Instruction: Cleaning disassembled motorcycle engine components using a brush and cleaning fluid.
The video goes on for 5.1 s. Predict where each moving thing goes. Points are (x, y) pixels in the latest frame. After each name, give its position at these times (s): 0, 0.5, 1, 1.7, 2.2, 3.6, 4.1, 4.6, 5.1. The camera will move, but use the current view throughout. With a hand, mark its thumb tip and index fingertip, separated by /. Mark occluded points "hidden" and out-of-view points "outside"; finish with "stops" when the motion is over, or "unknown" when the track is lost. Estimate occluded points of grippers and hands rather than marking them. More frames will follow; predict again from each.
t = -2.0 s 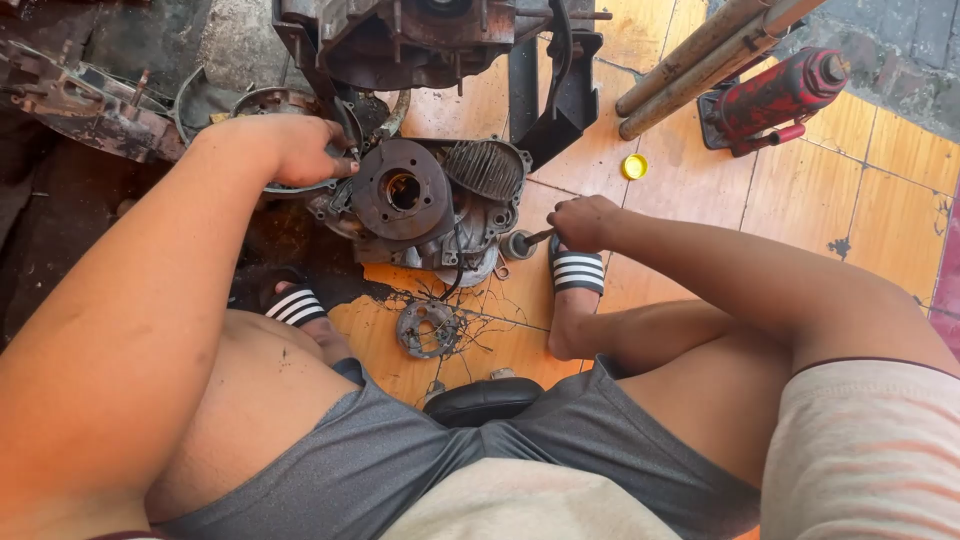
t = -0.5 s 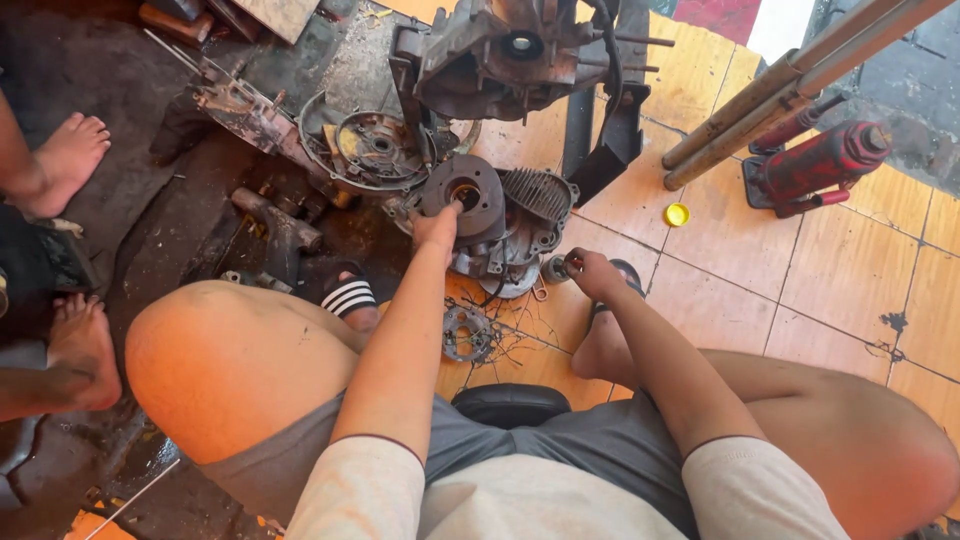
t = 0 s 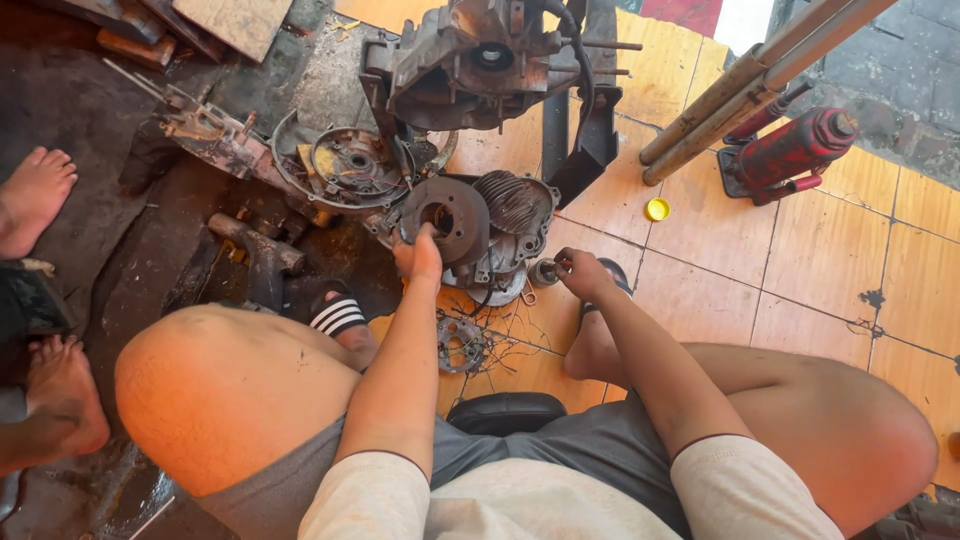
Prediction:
dark finned cylinder block: (446, 219) (448, 223) (449, 210) (451, 201) (462, 197) (441, 308) (425, 322) (415, 311) (415, 299)
paintbrush with orange-tipped handle: (564, 267) (559, 267) (562, 265) (599, 195) (640, 116) (580, 118) (577, 127) (567, 138) (570, 147)
left hand: (434, 230)/(396, 227) (435, 229)/(402, 225) (433, 213)/(400, 231) (440, 206)/(405, 225) (453, 201)/(418, 188) (432, 321)/(436, 267) (416, 330)/(420, 292) (402, 307)/(410, 283) (409, 295)/(406, 269)
right hand: (557, 269)/(554, 261) (553, 271)/(551, 266) (554, 266)/(551, 260) (604, 181)/(599, 188) (648, 92)/(648, 101) (578, 101)/(580, 113) (571, 113)/(569, 123) (563, 126)/(561, 135) (562, 134)/(563, 143)

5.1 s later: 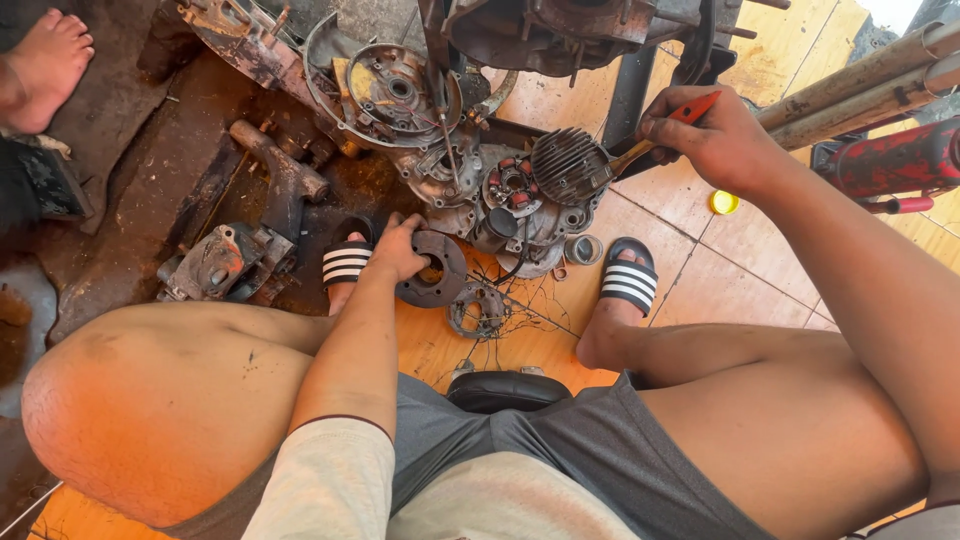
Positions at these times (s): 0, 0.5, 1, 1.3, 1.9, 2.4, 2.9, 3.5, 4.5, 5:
paintbrush with orange-tipped handle: (648, 144) (650, 136) (679, 83) outside (743, 23) (645, 73) (642, 100) (631, 89) (531, 150) (522, 147)
metal piston: (498, 228) (498, 218) (529, 95) outside (563, 17) (534, 43) (520, 97) (519, 119) (491, 109) (491, 111)
left hand: (425, 260)/(426, 230) (502, 241)/(482, 202) (512, 97)/(524, 101) outside (538, 130)/(555, 39) (536, 156)/(551, 82) (522, 95)/(527, 105) (524, 105)/(521, 140) (501, 88)/(495, 127) (505, 89)/(501, 130)
right hand: (644, 125)/(642, 136) (644, 123)/(642, 134) (692, 56)/(685, 62) outside outside (654, 60)/(638, 65) (657, 79)/(639, 89) (637, 76)/(621, 84) (541, 178)/(527, 158) (527, 179)/(513, 159)

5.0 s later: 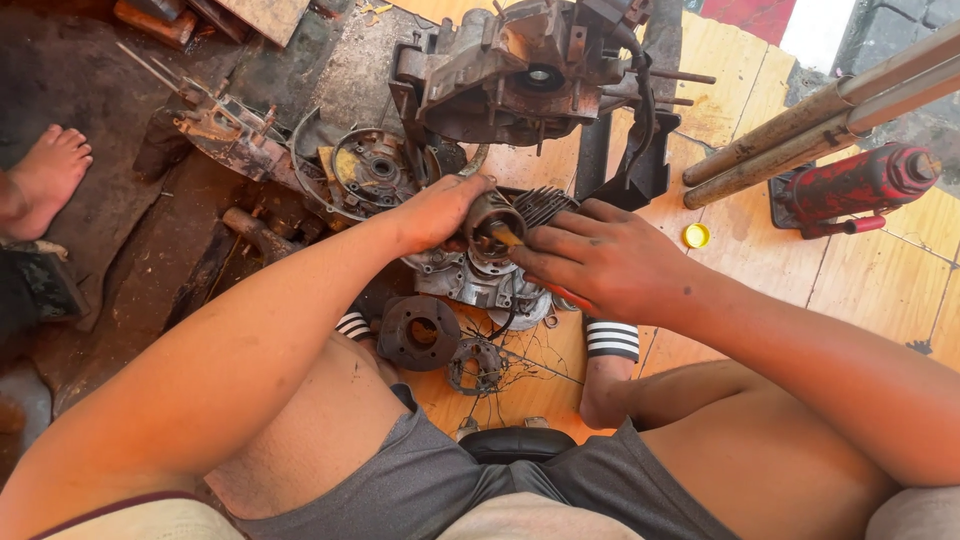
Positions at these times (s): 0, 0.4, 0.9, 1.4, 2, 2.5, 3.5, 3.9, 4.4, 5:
paintbrush with orange-tipped handle: (522, 249) (536, 261) (557, 262) (564, 245) (553, 251) (550, 257) (548, 271) (546, 264) (573, 251) (602, 210)
metal piston: (494, 226) (492, 225) (491, 218) (489, 216) (484, 205) (484, 206) (485, 213) (484, 212) (484, 212) (497, 234)
left hand: (496, 184)/(496, 216) (495, 182)/(492, 213) (493, 177)/(498, 199) (475, 167)/(494, 181) (471, 159)/(487, 171) (468, 158)/(487, 170) (476, 164)/(497, 176) (471, 168)/(489, 186) (468, 164)/(482, 184) (505, 192)/(502, 199)
right hand: (530, 275)/(516, 259) (529, 274)/(517, 254) (546, 275)/(536, 262) (557, 251)/(545, 243) (548, 263)/(538, 250) (546, 269)/(527, 256) (538, 285)/(523, 272) (541, 275)/(533, 262) (562, 251)/(551, 245) (604, 196)/(596, 206)

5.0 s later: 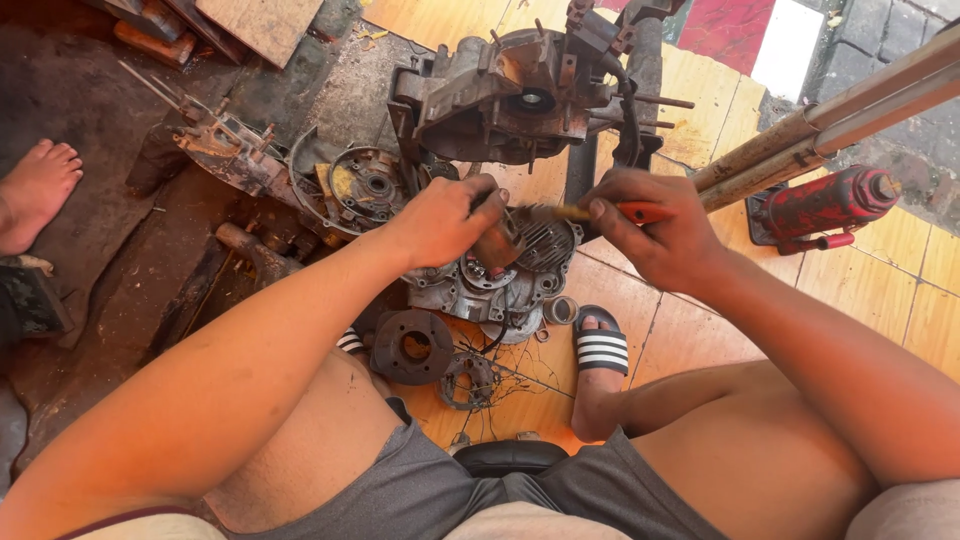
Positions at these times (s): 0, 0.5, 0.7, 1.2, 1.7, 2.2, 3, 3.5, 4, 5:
paintbrush with orange-tipped handle: (593, 214) (586, 220) (583, 224) (564, 247) (565, 246) (566, 241) (574, 226) (588, 213) (599, 187) (589, 207)
metal piston: (492, 240) (485, 244) (484, 246) (478, 243) (478, 241) (478, 238) (474, 230) (486, 222) (491, 228) (488, 235)
left hand: (500, 199)/(496, 208) (495, 188)/(485, 204) (496, 199)/(486, 212) (490, 193)/(478, 205) (486, 194)/(477, 206) (486, 188)/(475, 202) (482, 186)/(471, 195) (483, 172)/(486, 185) (490, 176)/(494, 196) (492, 170)/(486, 195)
right hand: (594, 202)/(587, 211) (585, 216)/(576, 218) (587, 211)/(573, 220) (565, 235)/(552, 246) (564, 236)/(551, 248) (567, 231)/(551, 238) (581, 209)/(562, 218) (598, 197)/(581, 206) (612, 168)/(595, 177) (598, 191)/(578, 201)

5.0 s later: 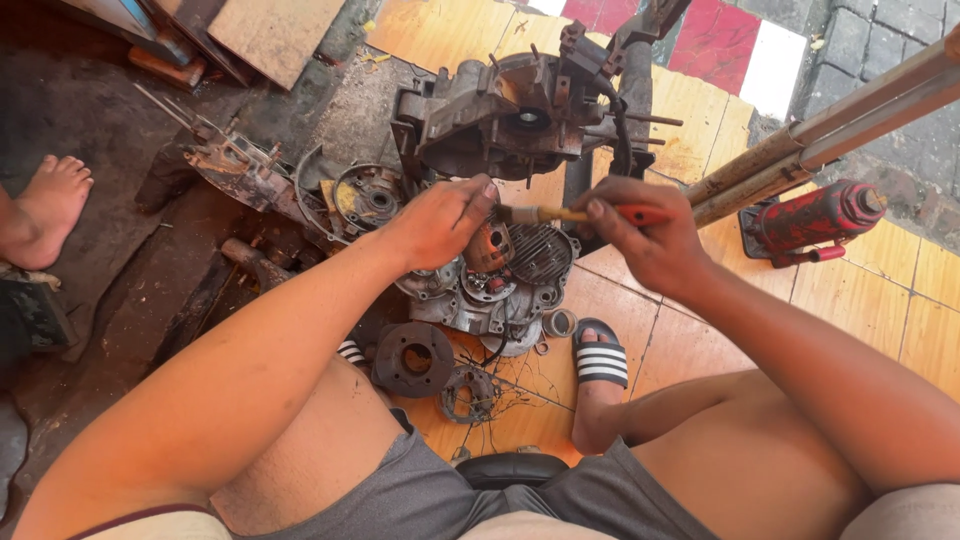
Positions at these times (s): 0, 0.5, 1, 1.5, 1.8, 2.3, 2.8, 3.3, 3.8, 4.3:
paintbrush with orange-tipped handle: (581, 214) (590, 217) (593, 214) (588, 220) (595, 218) (593, 214) (603, 191) (606, 201) (592, 213) (610, 207)
metal piston: (486, 243) (491, 224) (486, 227) (480, 233) (481, 234) (498, 238) (485, 241) (485, 243) (485, 240) (490, 216)
left hand: (489, 182)/(483, 206) (497, 182)/(489, 191) (485, 201)/(499, 197) (486, 195)/(491, 197) (487, 193)/(492, 196) (510, 206)/(505, 204) (487, 188)/(510, 202) (489, 180)/(509, 203) (480, 171)/(500, 208) (491, 160)/(503, 191)
right hand: (589, 200)/(570, 209) (600, 200)/(579, 211) (603, 195)/(587, 202) (604, 200)/(581, 212) (607, 199)/(586, 209) (603, 199)/(585, 206) (619, 176)/(600, 182) (610, 184)/(593, 191) (605, 200)/(581, 206) (625, 187)/(599, 191)

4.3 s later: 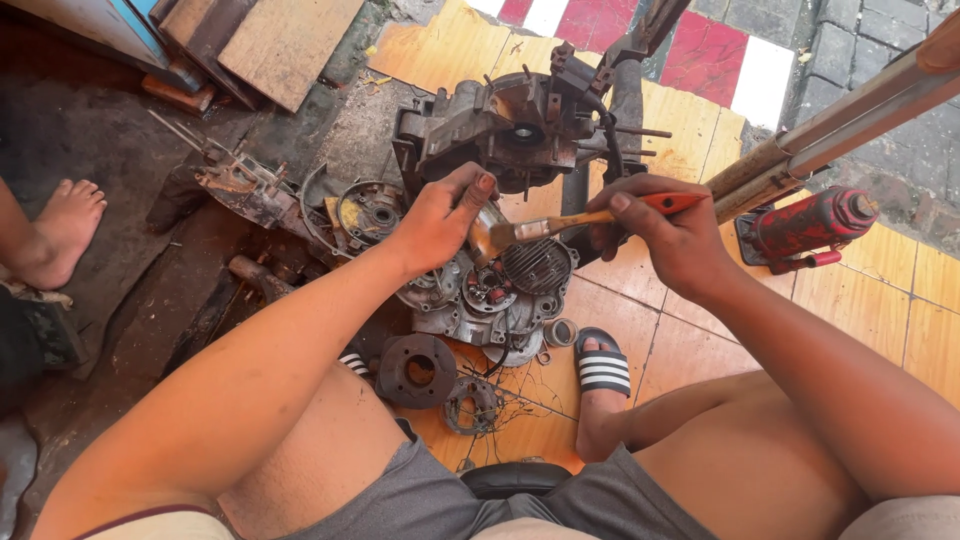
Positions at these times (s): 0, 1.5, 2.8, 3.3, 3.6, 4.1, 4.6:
paintbrush with orange-tipped handle: (597, 218) (589, 294) (581, 332) (581, 330) (575, 328) (617, 312) (678, 232)
metal piston: (486, 229) (448, 281) (440, 283) (445, 286) (439, 287) (460, 267) (528, 263)
left hand: (484, 177)/(497, 206) (482, 255)/(454, 266) (478, 258)/(447, 260) (483, 258)/(456, 258) (476, 258)/(451, 257) (490, 246)/(476, 241) (543, 234)/(541, 236)
right hand: (610, 198)/(587, 203) (591, 284)/(582, 279) (577, 331)/(574, 328) (580, 335)/(576, 329) (576, 327)/(572, 323) (629, 307)/(624, 303) (711, 227)/(696, 213)

